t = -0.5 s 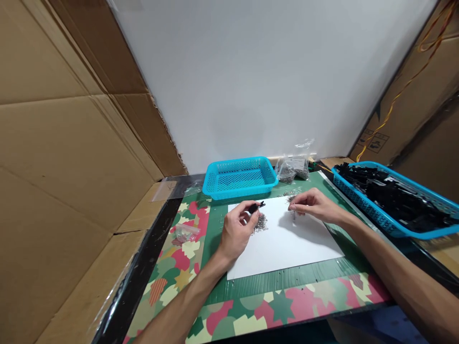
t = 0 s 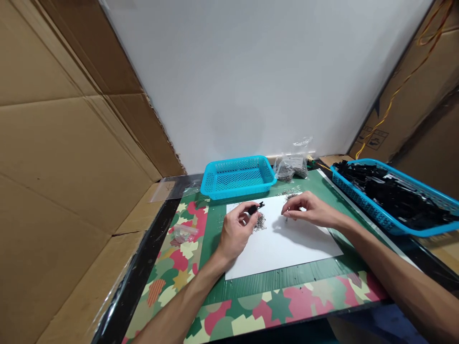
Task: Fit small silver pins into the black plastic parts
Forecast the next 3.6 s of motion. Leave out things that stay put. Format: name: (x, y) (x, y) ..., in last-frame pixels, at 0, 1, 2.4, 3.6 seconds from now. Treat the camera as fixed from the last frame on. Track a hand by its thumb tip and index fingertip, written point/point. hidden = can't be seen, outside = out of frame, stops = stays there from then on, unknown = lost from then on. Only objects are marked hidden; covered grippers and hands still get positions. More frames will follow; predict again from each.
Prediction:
black plastic part: (254, 208) (270, 212) hidden hidden
left hand: (261, 212)/(259, 206) (270, 226)/(265, 210) (225, 194)/(233, 192) (242, 213)/(248, 214)
right hand: (283, 214)/(284, 219) (281, 205)/(276, 203) unknown

